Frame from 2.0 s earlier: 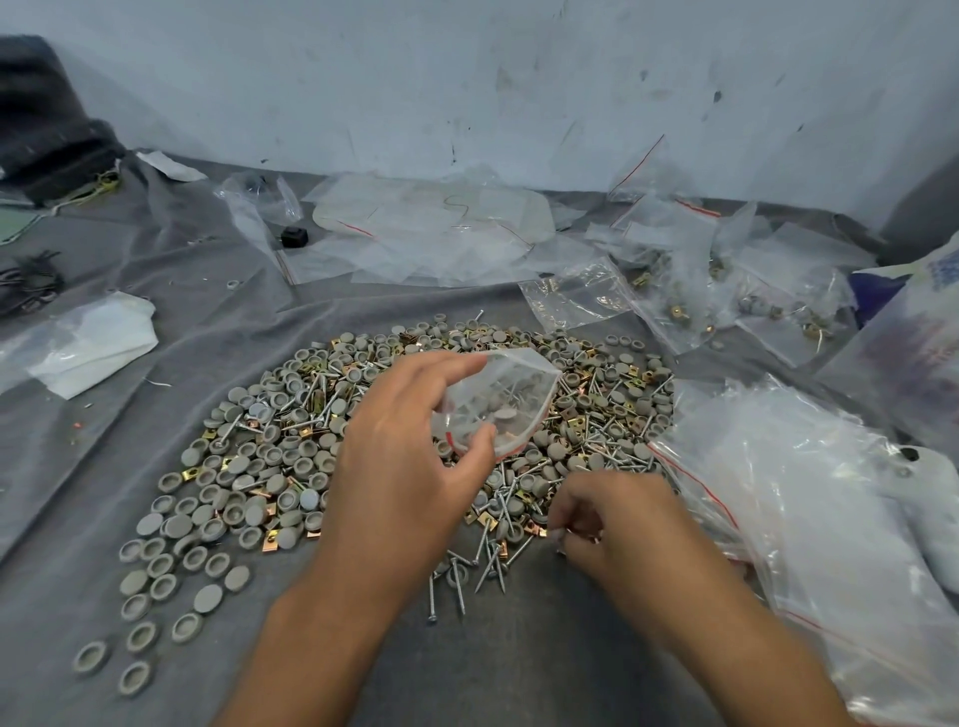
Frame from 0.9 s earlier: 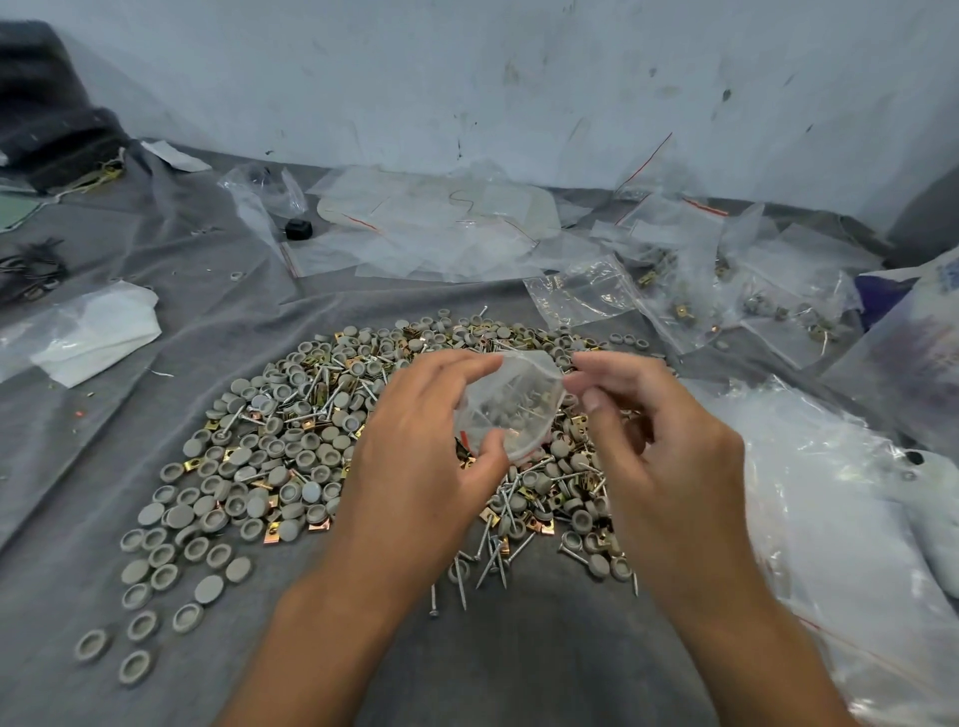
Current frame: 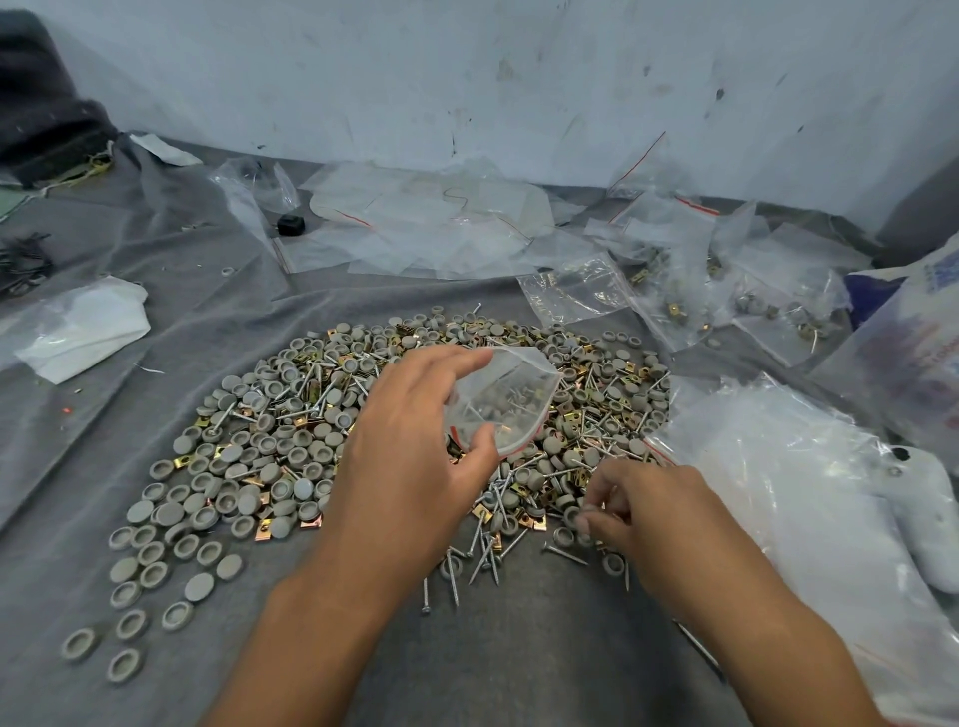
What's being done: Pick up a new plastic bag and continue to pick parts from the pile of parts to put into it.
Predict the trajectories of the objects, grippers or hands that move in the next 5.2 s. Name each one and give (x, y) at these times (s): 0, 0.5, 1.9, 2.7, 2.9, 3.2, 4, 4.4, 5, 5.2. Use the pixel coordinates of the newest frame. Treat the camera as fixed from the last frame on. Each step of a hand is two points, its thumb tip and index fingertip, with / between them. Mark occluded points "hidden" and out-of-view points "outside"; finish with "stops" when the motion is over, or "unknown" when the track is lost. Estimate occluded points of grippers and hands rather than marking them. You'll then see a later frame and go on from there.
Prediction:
clear red-striped zip bag of parts: (503, 399) (501, 400) (511, 406) (515, 408) (516, 416) (516, 414) (503, 395) (499, 392) (495, 393) (501, 399)
small brass clip: hidden hidden hidden hidden hidden hidden hidden hidden (577, 398) (574, 350)
left hand: (488, 430)/(484, 351) (487, 429)/(484, 349) (496, 435)/(490, 352) (498, 446)/(495, 371) (503, 443)/(500, 362) (510, 436)/(504, 359) (486, 420)/(483, 348) (486, 420)/(481, 342) (483, 421)/(480, 345) (492, 426)/(486, 349)
right hand: (570, 513)/(595, 516) (563, 510)/(575, 496) (558, 517)/(576, 510) (517, 427)/(524, 399) (531, 411)/(557, 410) (558, 397)/(558, 380) (574, 365)/(581, 354) (574, 404)/(558, 391) (578, 400)/(574, 399) (582, 351)/(569, 347)

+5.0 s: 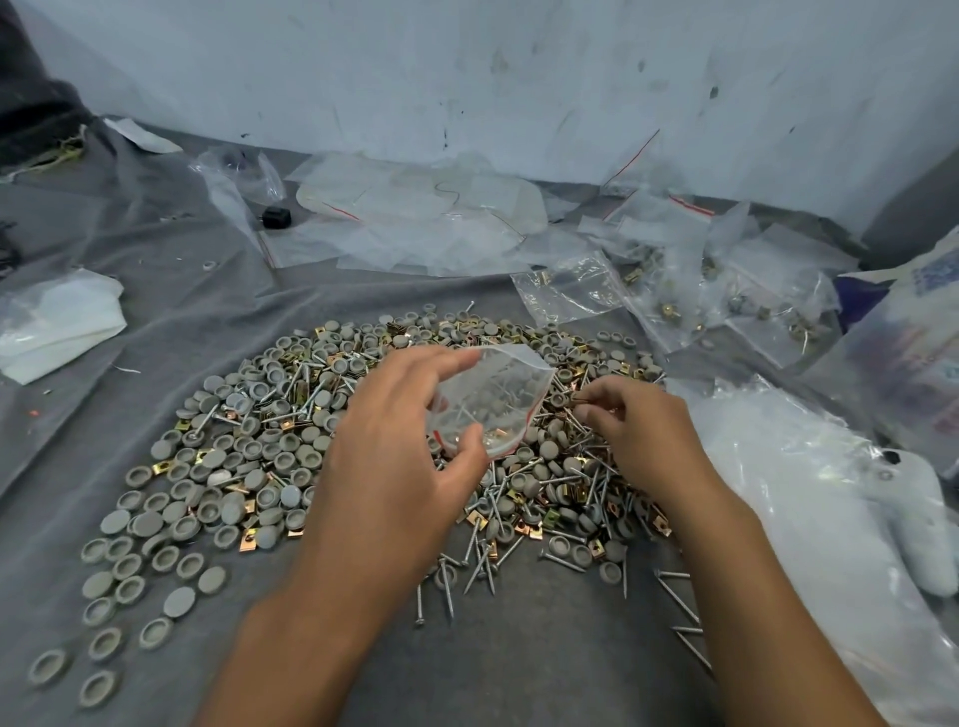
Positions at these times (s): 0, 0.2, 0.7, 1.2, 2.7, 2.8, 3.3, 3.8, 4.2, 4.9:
clear red-striped zip bag of parts: (494, 399) (501, 405) (495, 405) (480, 387) (459, 376) (466, 381) (469, 384) (453, 368) (457, 386) (467, 380)
small brass clip: (574, 400) (575, 353) (523, 385) hidden hidden hidden hidden hidden hidden hidden
small brass clip: hidden hidden hidden hidden (526, 355) (548, 338) hidden hidden hidden hidden
left hand: (482, 428)/(479, 348) (491, 433)/(485, 353) (492, 432)/(485, 354) (471, 418)/(467, 337) (446, 413)/(437, 330) (453, 416)/(444, 332) (464, 415)/(456, 337) (440, 402)/(426, 322) (455, 413)/(450, 335) (453, 410)/(445, 331)
right hand: (575, 403)/(571, 402) (583, 355)/(570, 350) (536, 384)/(546, 369) (527, 427)/(520, 409) (536, 358)/(530, 356) (566, 338)/(561, 336) (504, 374)/(515, 339) (486, 442)/(486, 436) (511, 352)/(511, 334) (475, 460)/(470, 450)

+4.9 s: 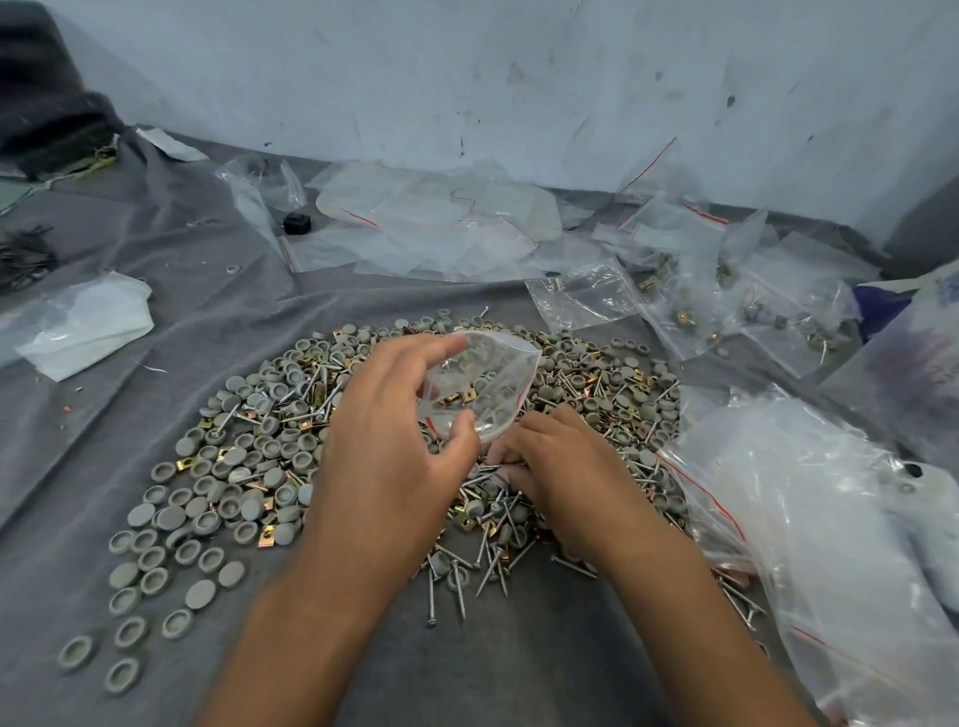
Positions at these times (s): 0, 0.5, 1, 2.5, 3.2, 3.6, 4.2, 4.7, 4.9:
clear red-striped zip bag of parts: (482, 384) (484, 386) (498, 392) (485, 385) (485, 386) (484, 387) (492, 402) (492, 390) (493, 392)
silver screw: hidden (591, 367) (542, 362) hidden hidden hidden hidden hidden hidden
left hand: (468, 413)/(461, 336) (474, 414)/(465, 334) (480, 422)/(478, 344) (472, 412)/(466, 336) (470, 412)/(464, 337) (468, 413)/(462, 339) (489, 431)/(483, 348) (479, 421)/(473, 339) (477, 422)/(471, 341)
right hand: (488, 464)/(482, 453) (597, 373)/(591, 376) (566, 373)/(574, 366) (488, 552)/(495, 508) (468, 573)/(468, 547) (469, 542)/(472, 541) (526, 383)/(550, 361) (538, 424)/(552, 426) (468, 607)/(517, 574)

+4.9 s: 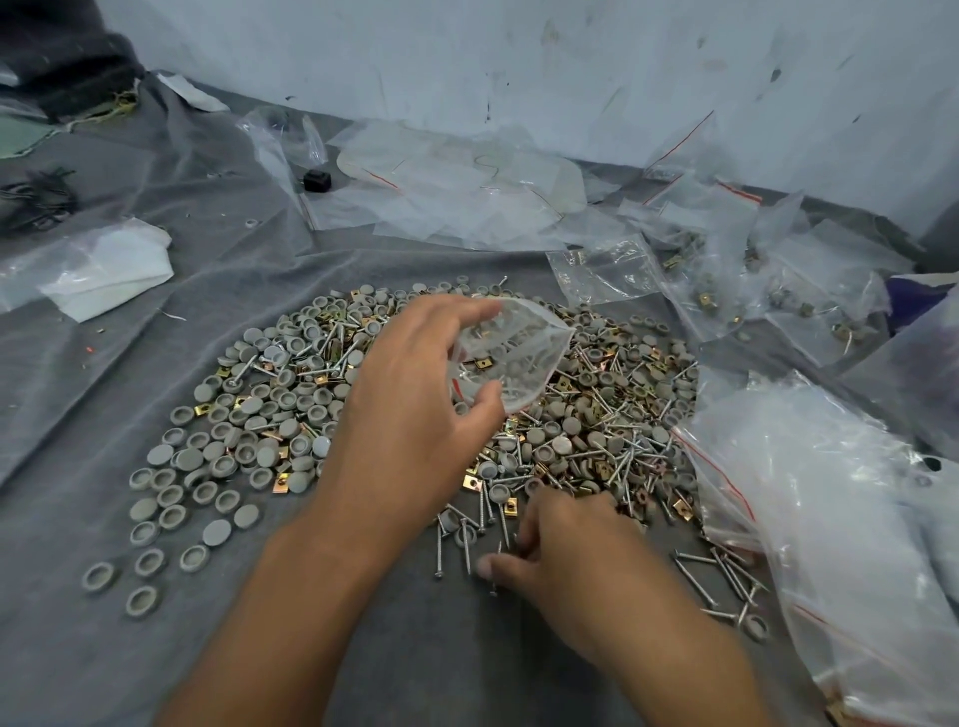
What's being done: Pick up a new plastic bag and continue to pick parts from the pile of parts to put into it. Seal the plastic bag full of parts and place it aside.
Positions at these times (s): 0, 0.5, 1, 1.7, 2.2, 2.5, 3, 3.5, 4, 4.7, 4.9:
clear red-striped zip bag of parts: (514, 354) (514, 355) (513, 356) (513, 361) (542, 373) (529, 439) (534, 437) (540, 445) (551, 440) (572, 442) (571, 445)
left hand: (496, 382)/(495, 300) (493, 381)/(493, 301) (498, 382)/(497, 300) (507, 384)/(508, 309) (583, 404)/(538, 292) (553, 371)/(513, 305) (555, 363)/(508, 289) (568, 382)/(517, 303) (558, 371)/(510, 293) (563, 368)/(536, 331) (562, 359)/(531, 328)
right hand: (475, 564)/(524, 537) (451, 530)/(466, 529) (587, 368)/(591, 339) (555, 339)/(555, 320) (652, 324)/(676, 294) (604, 351)/(638, 307) (615, 362)/(649, 339) (612, 377)/(654, 332) (614, 373)/(660, 323) (598, 393)/(663, 325) (621, 380)/(637, 318)

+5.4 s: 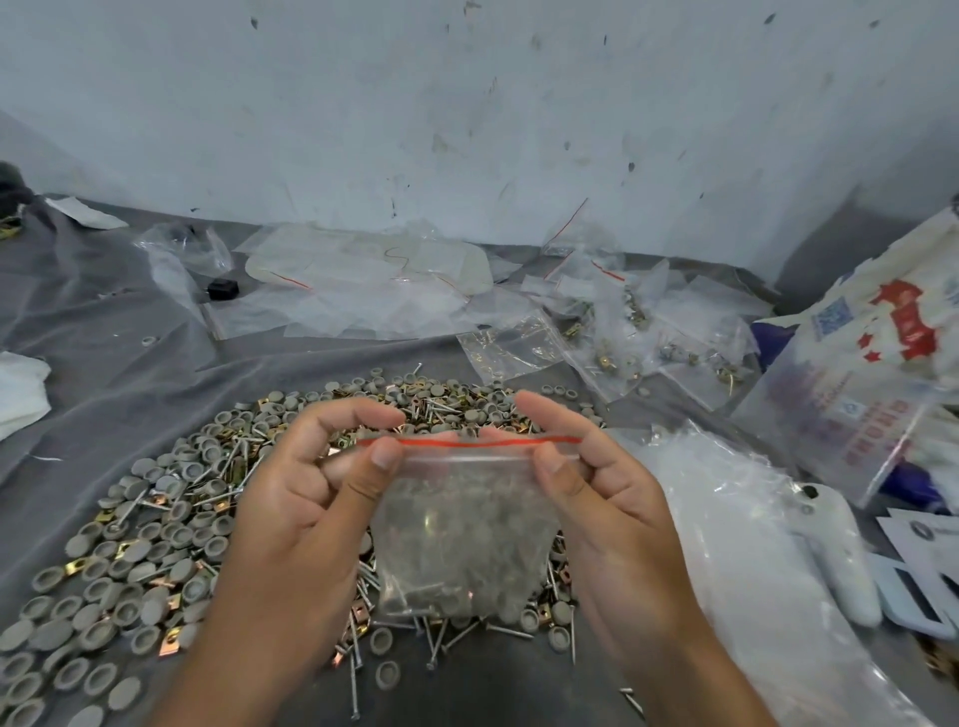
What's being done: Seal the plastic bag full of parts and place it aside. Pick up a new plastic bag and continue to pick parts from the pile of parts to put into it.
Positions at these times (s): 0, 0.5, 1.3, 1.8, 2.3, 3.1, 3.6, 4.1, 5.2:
clear red-striped zip bag of parts: (465, 528) (532, 418) (679, 329) stops
clear red-striped zip bag: (719, 517) (719, 517) (719, 517) (697, 514) (647, 506) (345, 431) (376, 448) (410, 458) (408, 491)
left hand: (391, 458)/(407, 430) (320, 398)/(342, 388) (306, 407)/(329, 377) (359, 420)/(368, 395) (391, 452)/(397, 415) (291, 434)/(324, 436) (295, 450)/(341, 424) (404, 473)/(393, 412) (443, 526)/(417, 439)
right hand: (541, 447)/(520, 396) (589, 305)/(575, 330) (733, 648)/(707, 550) (644, 570)/(655, 553) (627, 444)/(626, 450) (454, 525)/(452, 516) (453, 545)/(437, 511) (481, 543)/(469, 543) (447, 478)/(444, 461)

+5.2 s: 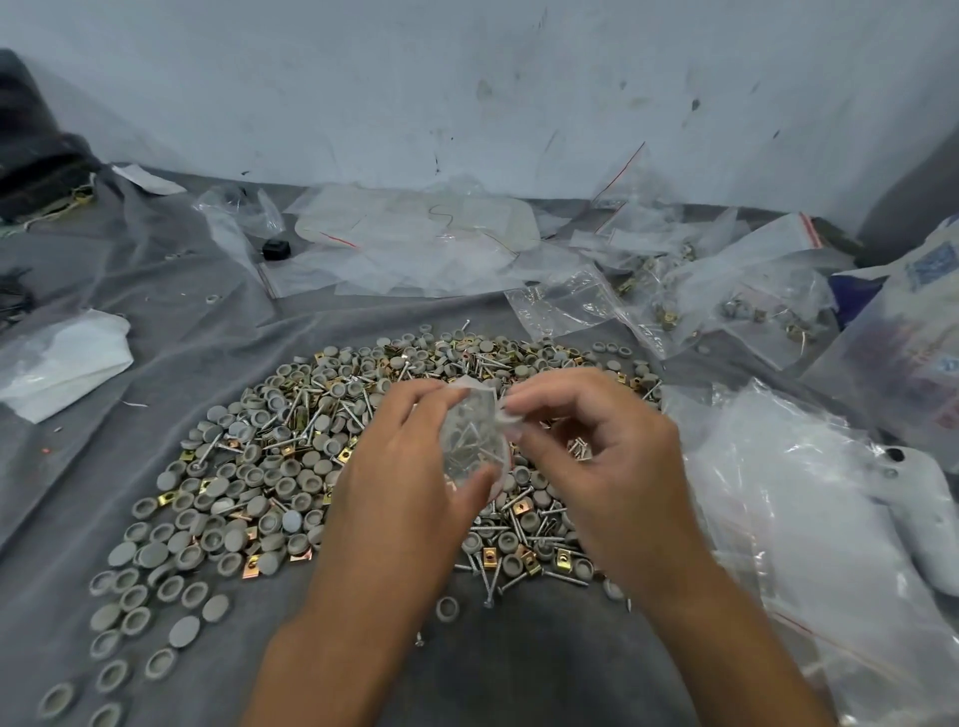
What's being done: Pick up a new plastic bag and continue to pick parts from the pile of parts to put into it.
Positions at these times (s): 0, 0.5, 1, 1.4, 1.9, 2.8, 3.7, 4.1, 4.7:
clear red-striped zip bag: (474, 432) (473, 437) (460, 431) (453, 430) (461, 432) (464, 434) (452, 430) (456, 426) (463, 434)
left hand: (502, 474)/(475, 388) (503, 471)/(479, 388) (467, 458)/(459, 375) (472, 461)/(458, 376) (478, 461)/(460, 378) (482, 461)/(465, 382) (476, 468)/(449, 376) (459, 435)/(456, 374) (489, 469)/(471, 391)
right hand: (507, 425)/(506, 407) (502, 411)/(503, 387) (515, 483)/(510, 451) (522, 480)/(511, 475) (535, 440)/(519, 437) (542, 400)/(542, 381) (508, 449)/(504, 431) (504, 445)/(501, 437) (483, 423)/(492, 402)

